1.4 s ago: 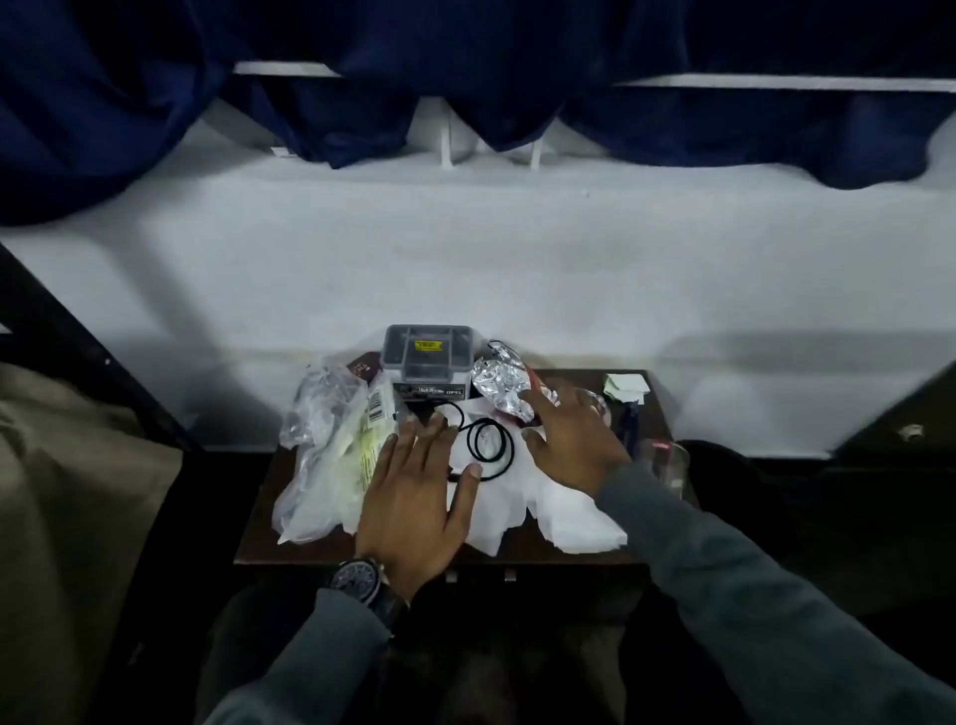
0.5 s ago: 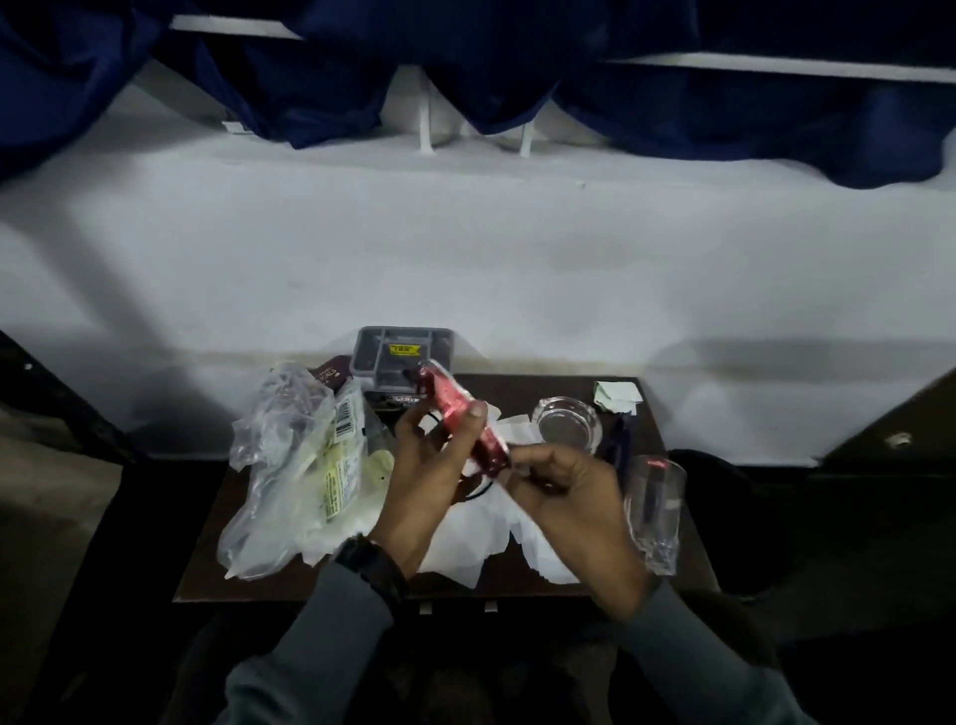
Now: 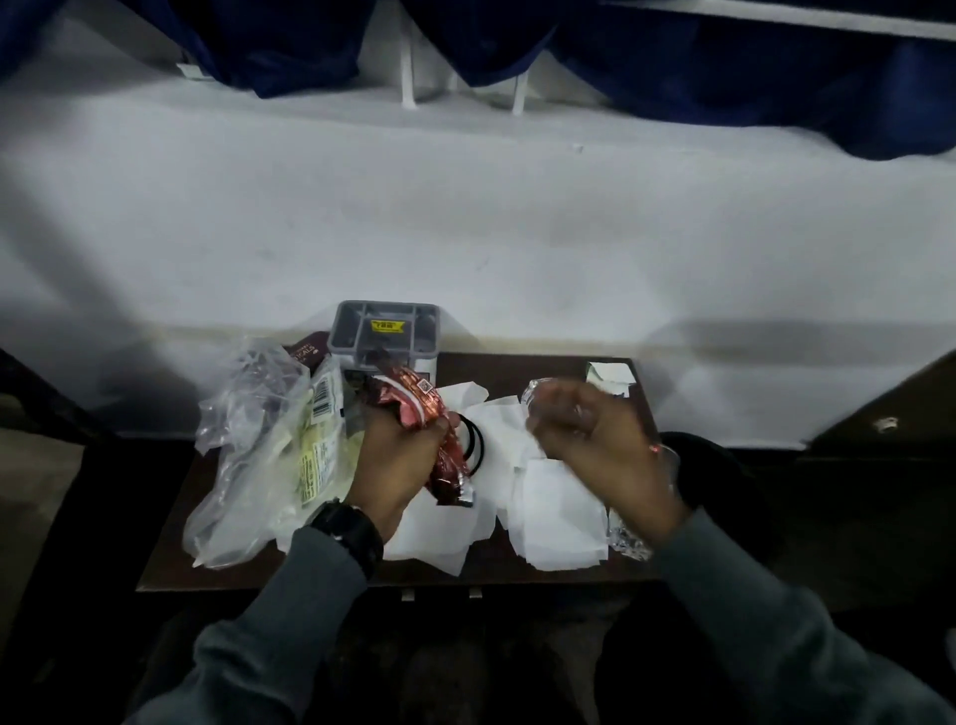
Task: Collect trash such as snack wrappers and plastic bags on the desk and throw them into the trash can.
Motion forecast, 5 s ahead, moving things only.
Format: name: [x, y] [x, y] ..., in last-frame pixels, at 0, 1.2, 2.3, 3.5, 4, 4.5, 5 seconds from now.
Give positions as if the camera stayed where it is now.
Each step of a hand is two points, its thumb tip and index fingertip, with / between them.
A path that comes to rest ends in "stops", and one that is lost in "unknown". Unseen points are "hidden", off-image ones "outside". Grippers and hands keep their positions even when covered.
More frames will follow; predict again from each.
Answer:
red foil snack wrapper: [429, 423] [441, 431] [385, 483] [320, 376] [345, 384] [159, 313] [161, 349]
small white and green packet: [609, 377] [529, 381] hidden [328, 388] [244, 365] [147, 338] [150, 372]
clear crumpled plastic bag: [243, 441] [243, 441] [243, 441] [402, 443] [385, 480] [238, 386] [232, 414]
left hand: [445, 426]/[439, 409] [477, 446]/[426, 372] [390, 498]/[374, 421] [349, 376]/[287, 325] [379, 400]/[296, 330] [183, 339]/[75, 268] [182, 379]/[88, 305]
right hand: [528, 429]/[534, 396] [524, 375]/[524, 354] [259, 444]/[214, 331] [421, 411]/[404, 328] [384, 406]/[368, 354] [318, 450]/[351, 440] [329, 452]/[354, 456]

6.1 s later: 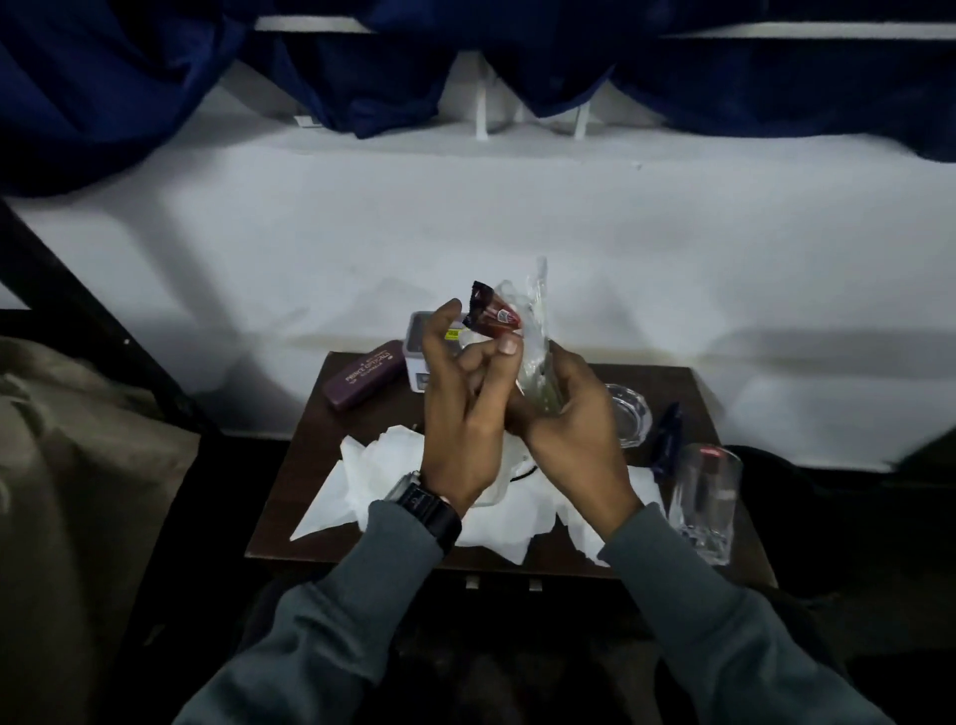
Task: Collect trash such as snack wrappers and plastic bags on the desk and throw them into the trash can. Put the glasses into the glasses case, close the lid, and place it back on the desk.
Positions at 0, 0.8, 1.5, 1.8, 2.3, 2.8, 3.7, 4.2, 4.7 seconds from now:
red foil snack wrapper: [494, 312] outside [786, 485] [749, 492] hidden hidden hidden hidden hidden
clear crumpled plastic bag: [523, 321] outside [787, 550] [760, 487] [741, 502] [748, 503] hidden hidden hidden
plastic bag with yellow label: [538, 374] outside [777, 520] [750, 533] hidden hidden hidden hidden hidden
left hand: [508, 339]/[466, 304] [902, 525]/[933, 449] [795, 546]/[783, 515] [798, 553]/[787, 528] [808, 554]/[792, 528] [808, 551]/[787, 525] [695, 487]/[706, 454] [413, 435]/[414, 409] [378, 386]/[362, 368]
right hand: [495, 384]/[508, 345] outside [800, 510]/[802, 505] [760, 520]/[761, 507] [729, 517]/[760, 500] [746, 538]/[749, 498] [780, 441]/[777, 428] [653, 444]/[654, 434] [629, 457]/[621, 440]

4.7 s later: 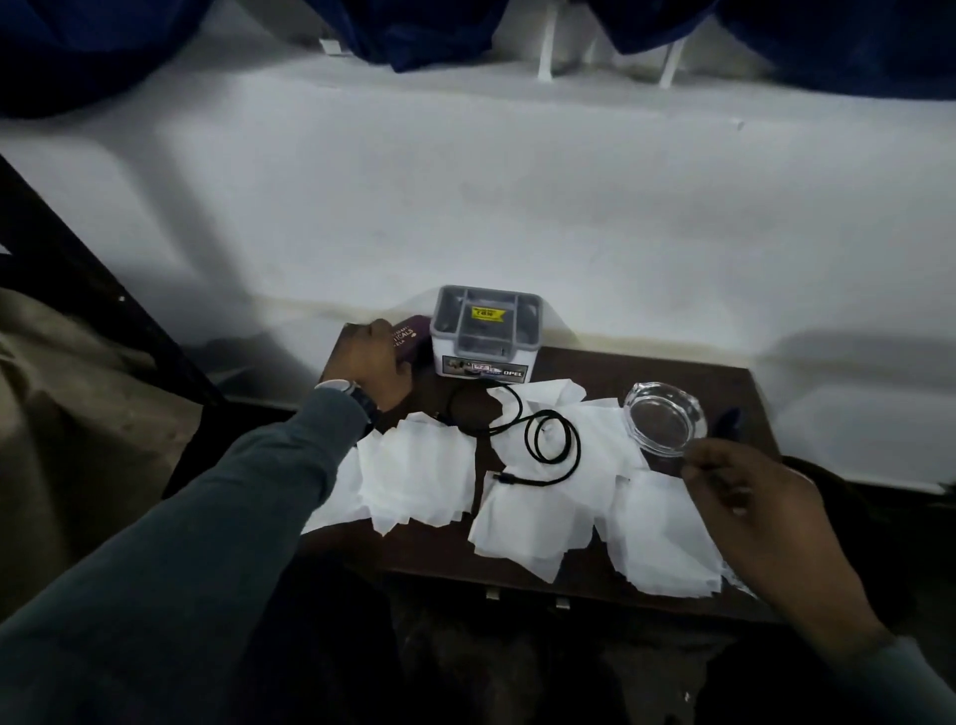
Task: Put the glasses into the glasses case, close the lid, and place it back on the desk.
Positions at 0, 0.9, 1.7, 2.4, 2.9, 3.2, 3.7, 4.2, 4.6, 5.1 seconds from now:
purple glasses case: [403, 338] [443, 460] [602, 444] [529, 423] [528, 427] [523, 426] [559, 428] [534, 409] [553, 415] [552, 415]
blue sunglasses: [726, 426] hidden hidden [720, 454] [720, 452] [723, 432] [716, 328] [575, 416] [559, 450] [566, 452]
left hand: [401, 366]/[383, 344] [471, 504]/[428, 371] [559, 502]/[533, 400] [516, 488]/[422, 389] [516, 490]/[425, 392] [511, 488]/[422, 394] [544, 493]/[475, 398] [567, 502]/[482, 394] [552, 498]/[480, 397] [553, 496]/[478, 394]
right hand: [695, 478]/[687, 457] [475, 473]/[450, 402] [644, 378]/[633, 353] [735, 421]/[752, 431] [721, 428]/[747, 439] [742, 403]/[756, 421] [748, 322]/[712, 320] [578, 421]/[617, 356] [564, 458]/[597, 404] [582, 460]/[593, 407]

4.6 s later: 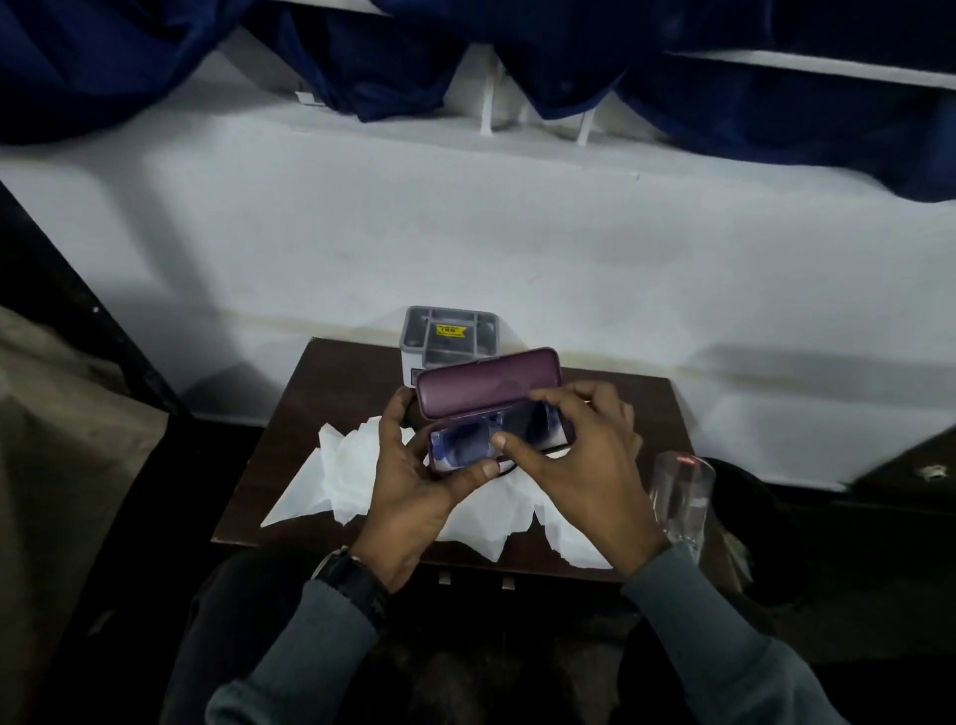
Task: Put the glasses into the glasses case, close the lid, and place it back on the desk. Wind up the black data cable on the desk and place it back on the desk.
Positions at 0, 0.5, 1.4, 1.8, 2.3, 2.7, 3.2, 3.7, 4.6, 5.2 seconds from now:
purple glasses case: [491, 407] [491, 406] [502, 421] [492, 439] [490, 437] [485, 439] [406, 381] [331, 324] [340, 350] [340, 350]
blue sunglasses: [496, 435] [502, 436] [504, 448] [486, 457] hidden hidden hidden hidden hidden hidden
black data cable: [508, 470] [508, 470] [508, 470] [508, 470] [508, 470] [508, 470] [508, 470] [508, 470] [508, 470] [431, 424]
left hand: [491, 475]/[431, 393] [491, 473]/[429, 390] [480, 478]/[427, 394] [481, 477]/[423, 399] [461, 444]/[429, 395] [456, 444]/[421, 399] [388, 396]/[357, 365] [378, 442]/[344, 403] [370, 445]/[355, 420] [378, 451]/[374, 423]
right hand: [498, 437]/[527, 396] [512, 439]/[522, 398] [548, 362]/[530, 367] [535, 442]/[526, 410] [537, 420]/[530, 404] [529, 431]/[522, 419] [429, 417]/[416, 355] [351, 346]/[349, 309] [426, 361]/[423, 354] [454, 434]/[443, 415]

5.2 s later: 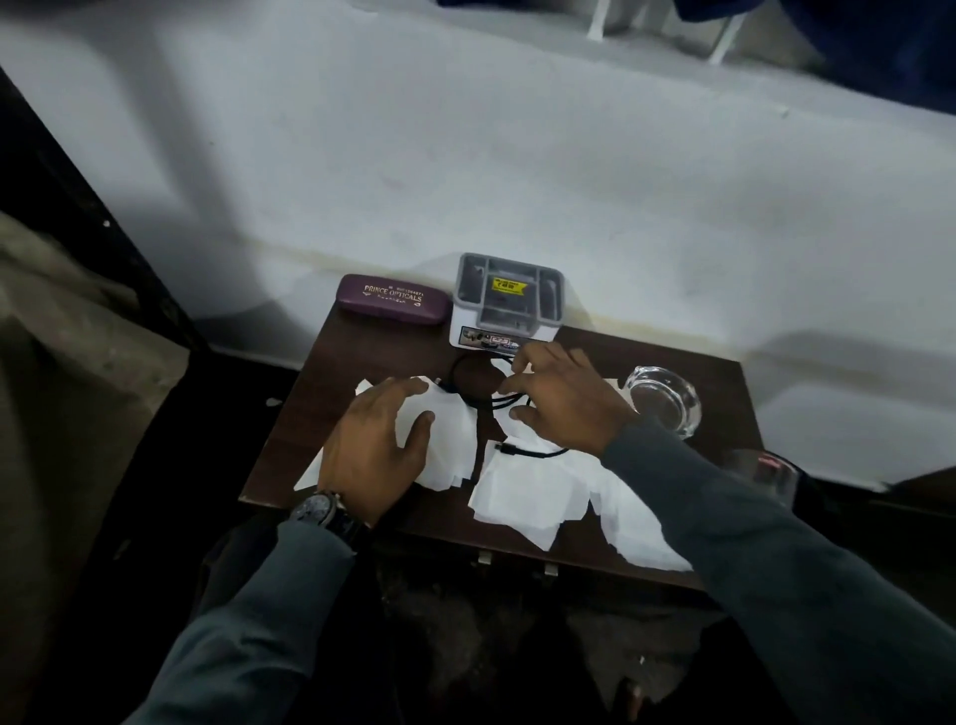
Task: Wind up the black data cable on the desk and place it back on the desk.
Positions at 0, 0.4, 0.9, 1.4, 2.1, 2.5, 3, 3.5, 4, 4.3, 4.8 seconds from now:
black data cable: [511, 407] [554, 384] [872, 297] hidden hidden hidden hidden hidden hidden hidden hidden
left hand: [426, 420]/[422, 388] [419, 408]/[415, 376] [553, 316]/[521, 252] [929, 339]/[844, 187] unknown
right hand: [509, 408]/[496, 384] [557, 343]/[540, 338] [772, 196]/[758, 184] [907, 356]/[835, 370] unknown

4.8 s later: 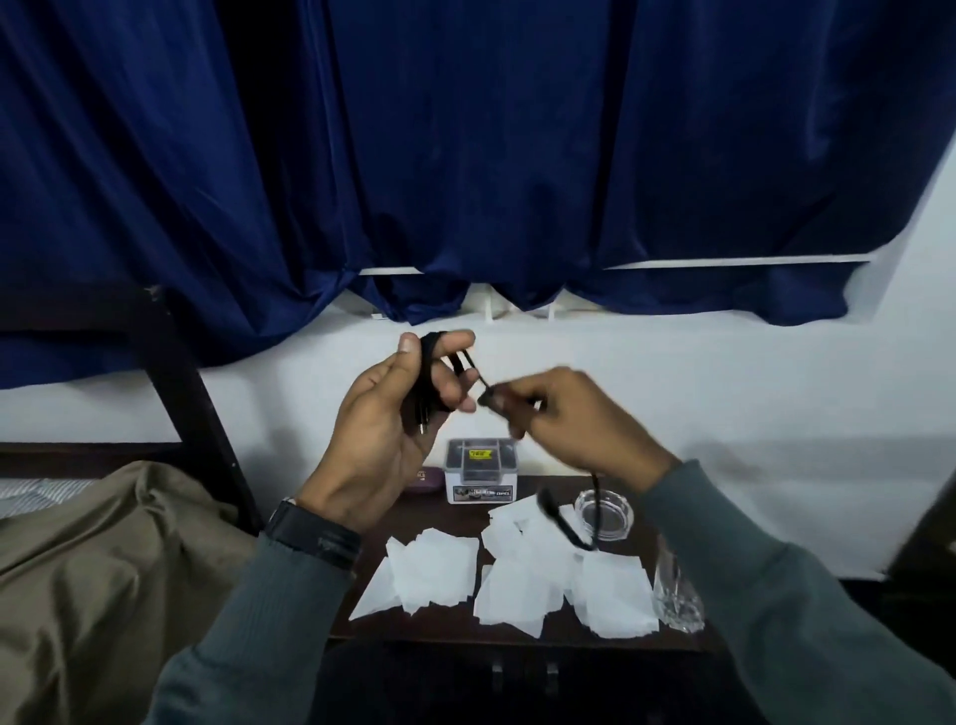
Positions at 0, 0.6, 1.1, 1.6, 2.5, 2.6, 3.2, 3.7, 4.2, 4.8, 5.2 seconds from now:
black data cable: [436, 377] [469, 420] [447, 398] [453, 410] [477, 424] [481, 428] [489, 449] [498, 429] [494, 427] [489, 427] [509, 462]
left hand: [414, 336]/[475, 344] [463, 389]/[498, 407] [433, 362]/[489, 380] [447, 386]/[482, 395] [466, 375]/[458, 444] [474, 376]/[471, 444] [467, 375]/[463, 387] [474, 355]/[489, 373] [466, 363]/[470, 375] [469, 378]/[470, 383] [499, 429]/[488, 411]
right hand: [491, 397]/[479, 405] [514, 359]/[509, 368] [504, 371]/[495, 384] [490, 416]/[495, 414] [486, 440]/[489, 376] [483, 442]/[489, 375] [497, 459]/[479, 463] [502, 438]/[482, 416] [520, 435]/[488, 406] [537, 408]/[533, 396] [529, 449]/[531, 418]

